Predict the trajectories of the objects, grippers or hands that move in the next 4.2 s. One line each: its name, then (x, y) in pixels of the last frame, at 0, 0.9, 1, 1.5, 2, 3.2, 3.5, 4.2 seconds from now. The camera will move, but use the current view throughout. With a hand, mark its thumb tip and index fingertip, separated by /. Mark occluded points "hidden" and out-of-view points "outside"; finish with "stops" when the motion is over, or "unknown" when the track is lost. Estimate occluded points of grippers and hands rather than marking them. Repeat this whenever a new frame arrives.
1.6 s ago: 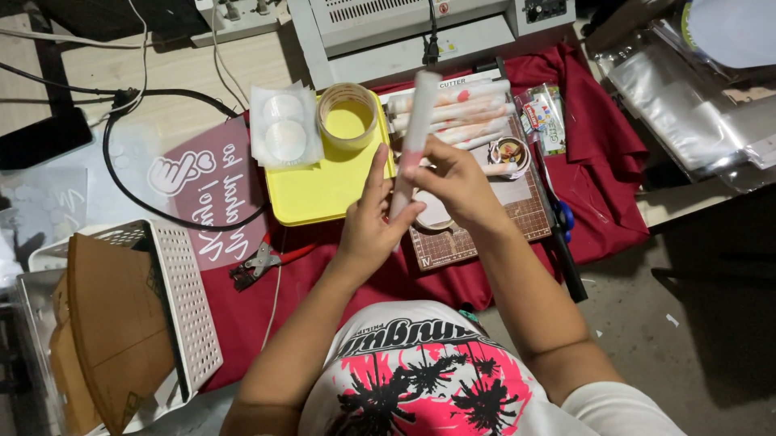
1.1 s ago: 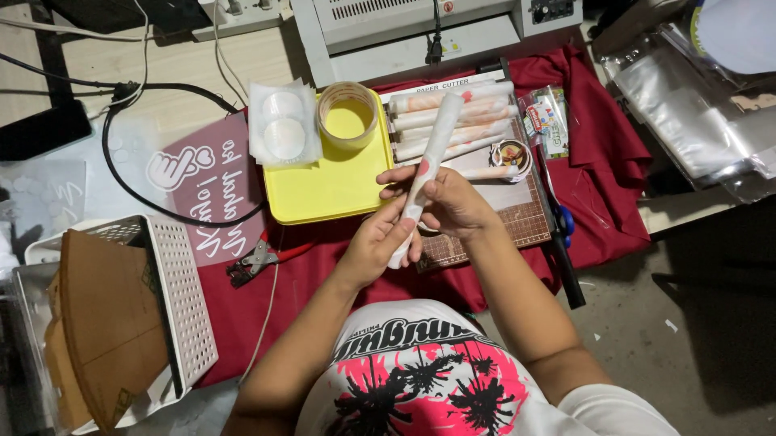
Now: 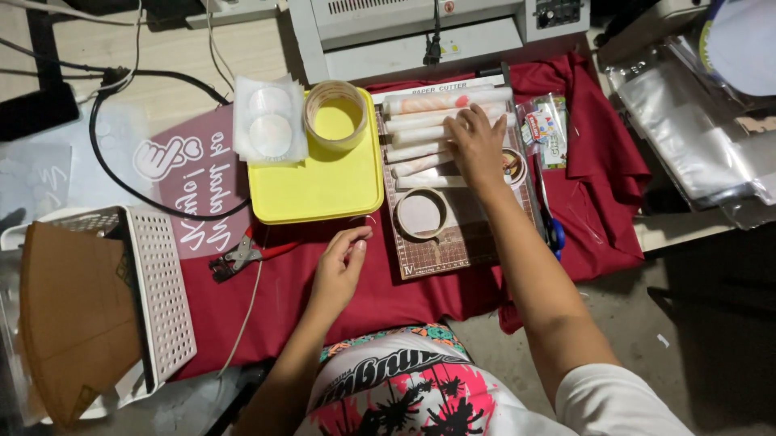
translucent sheet with white lettering and finger-heart design: (190, 182) (190, 182) (190, 182) (190, 182) (199, 194) (88, 143) (242, 151) (330, 157)
left hand: (362, 243)/(369, 229) (326, 252)/(332, 238) (323, 252)/(328, 239) (274, 233)/(274, 224) (249, 184)/(237, 161) (200, 190)/(145, 166) (332, 221)/(309, 198) (328, 248)/(331, 233)
right hand: (447, 145)/(448, 119) (476, 105)/(473, 86) (470, 101)/(464, 81) (359, 185)/(347, 172) (315, 218)/(306, 206) (301, 219)/(299, 204) (323, 208)/(320, 175) (391, 165)/(388, 159)

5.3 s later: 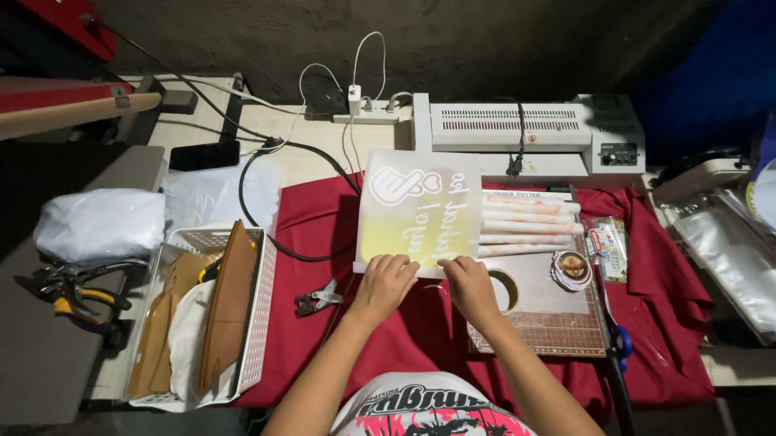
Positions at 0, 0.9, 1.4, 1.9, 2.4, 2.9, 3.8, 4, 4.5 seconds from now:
left hand: (416, 281)/(416, 265) (403, 275)/(406, 260) (395, 262)/(398, 254) (406, 265)/(404, 252) (407, 268)/(405, 249) (402, 264)/(400, 255) (394, 261)/(396, 246) (395, 256)/(396, 242) (394, 253)/(392, 245)
right hand: (449, 275)/(440, 263) (440, 277)/(437, 264) (433, 271)/(433, 257) (432, 271)/(430, 255) (427, 262)/(430, 254) (426, 271)/(431, 253) (433, 263)/(432, 246) (437, 263)/(436, 246) (446, 259)/(447, 244)

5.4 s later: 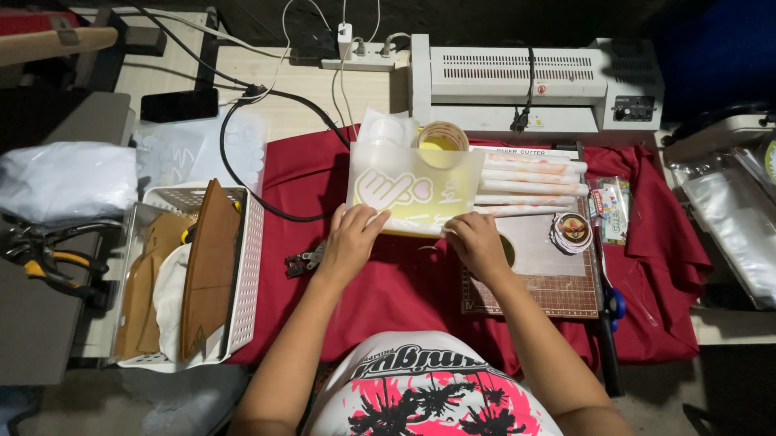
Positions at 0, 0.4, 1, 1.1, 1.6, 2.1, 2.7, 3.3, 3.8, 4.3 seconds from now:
translucent sheet with white lettering and finger-heart design: (415, 194) (411, 192) (411, 194) (412, 194) (411, 194) (411, 194) (411, 202) stops
left hand: (375, 228)/(386, 213) (370, 229)/(380, 212) (371, 224)/(377, 207) (372, 224)/(376, 209) (372, 215)/(372, 203) (366, 209)/(368, 198) (364, 215)/(367, 200) (357, 212)/(354, 203) (354, 211)/(354, 198) (356, 208)/(355, 193)
right hand: (445, 237)/(449, 226) (446, 237)/(447, 223) (452, 228)/(456, 215) (452, 227)/(457, 216) (457, 222)/(462, 210) (457, 218)/(465, 205) (459, 220)/(466, 206) (460, 219)/(465, 206) (461, 217)/(467, 201) (459, 212)/(465, 198)

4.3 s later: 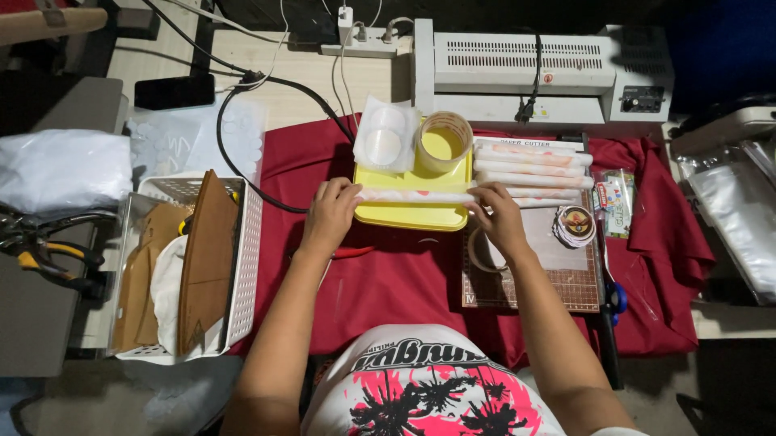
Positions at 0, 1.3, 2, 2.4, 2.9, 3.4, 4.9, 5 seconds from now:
translucent sheet with white lettering and finger-heart design: (415, 196) (431, 205) (346, 165) (351, 166) (348, 166) (348, 169) (353, 168) (354, 170)
left hand: (360, 200)/(359, 185) (449, 203)/(446, 205) (329, 132)/(343, 143) (330, 135)/(347, 144) (330, 140)/(348, 149) (334, 141)/(349, 154) (332, 140)/(357, 158) (333, 140)/(358, 158)
right hand: (464, 205)/(471, 190) (475, 180)/(470, 152) (406, 242)/(394, 230) (414, 230)/(394, 222) (431, 225)/(389, 215) (384, 265)/(378, 246) (388, 274)/(396, 258) (387, 273)/(395, 252)

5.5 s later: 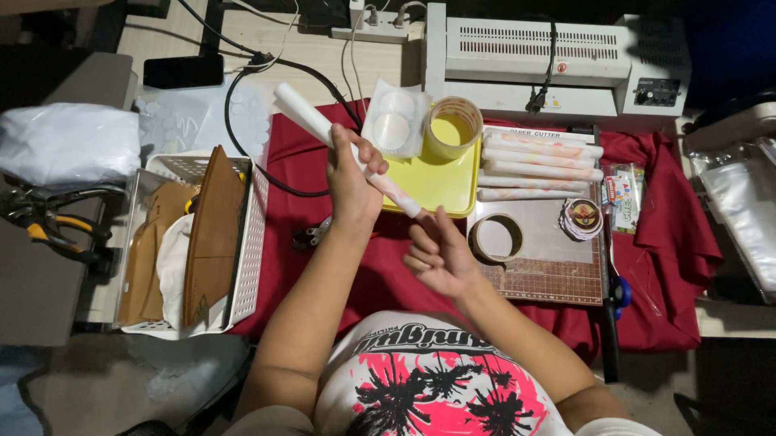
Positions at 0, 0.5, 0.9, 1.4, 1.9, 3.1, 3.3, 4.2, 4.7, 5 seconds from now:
translucent sheet with white lettering and finger-heart design: (349, 151) (355, 158) (355, 157) (361, 161) (362, 164) (354, 164) (352, 163) (355, 169) (356, 169) (361, 172)
left hand: (332, 128)/(353, 141) (338, 129)/(359, 142) (336, 133)/(359, 145) (343, 136)/(363, 146) (348, 137)/(367, 151) (338, 136)/(360, 138) (337, 136)/(356, 144) (331, 141)/(350, 150) (331, 142)/(351, 150) (340, 143)/(358, 153)
right hand: (436, 211)/(409, 215) (431, 229)/(401, 234) (439, 227)/(403, 221) (427, 247)/(400, 250) (400, 252)/(410, 245) (395, 258)/(408, 244) (396, 251)/(403, 242) (405, 237)/(403, 243) (411, 231)/(416, 225) (407, 237)/(411, 234)

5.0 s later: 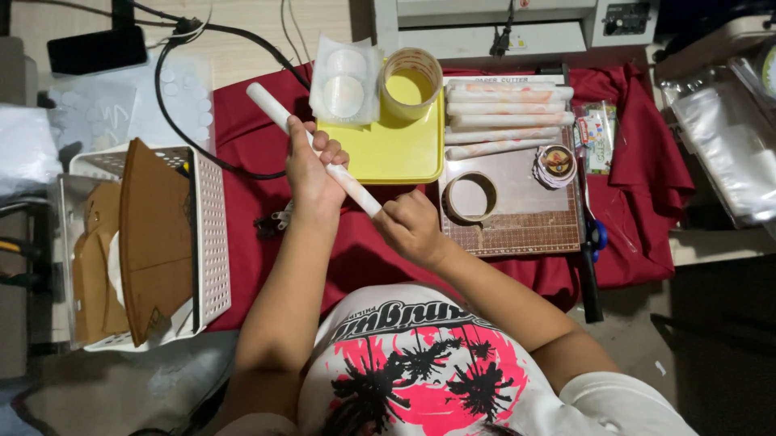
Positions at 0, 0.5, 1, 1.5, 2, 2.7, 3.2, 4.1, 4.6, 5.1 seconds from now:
translucent sheet with white lettering and finger-heart design: (315, 150) (336, 146) (437, 197) (446, 196) (436, 196) (436, 212) (461, 224) (441, 206) (406, 198) (416, 200)
roll of cream masking tape: (469, 199) (479, 201) (483, 203) (469, 205) (462, 203) (463, 217) (487, 235) (478, 214) (449, 202) (453, 206)
blue-handled scissors: (592, 220) (592, 220) (592, 220) (592, 220) (592, 220) (592, 220) (594, 236) (627, 252) (571, 226) (554, 224)
left hand: (288, 120)/(311, 129) (344, 126)/(350, 136) (456, 204)/(452, 201) (468, 209)/(466, 187) (455, 204)/(455, 184) (461, 222)/(464, 198) (485, 236)/(491, 211) (468, 216)/(471, 185) (436, 213)/(440, 180) (441, 217)/(448, 184)
right hand: (375, 215)/(377, 212) (491, 208)/(507, 197) (502, 226)/(509, 224) (475, 192)/(480, 187) (468, 194)/(472, 190) (475, 196)/(507, 182) (613, 245)/(619, 250) (636, 281)/(630, 243) (604, 283)/(589, 223) (597, 269)/(573, 208)

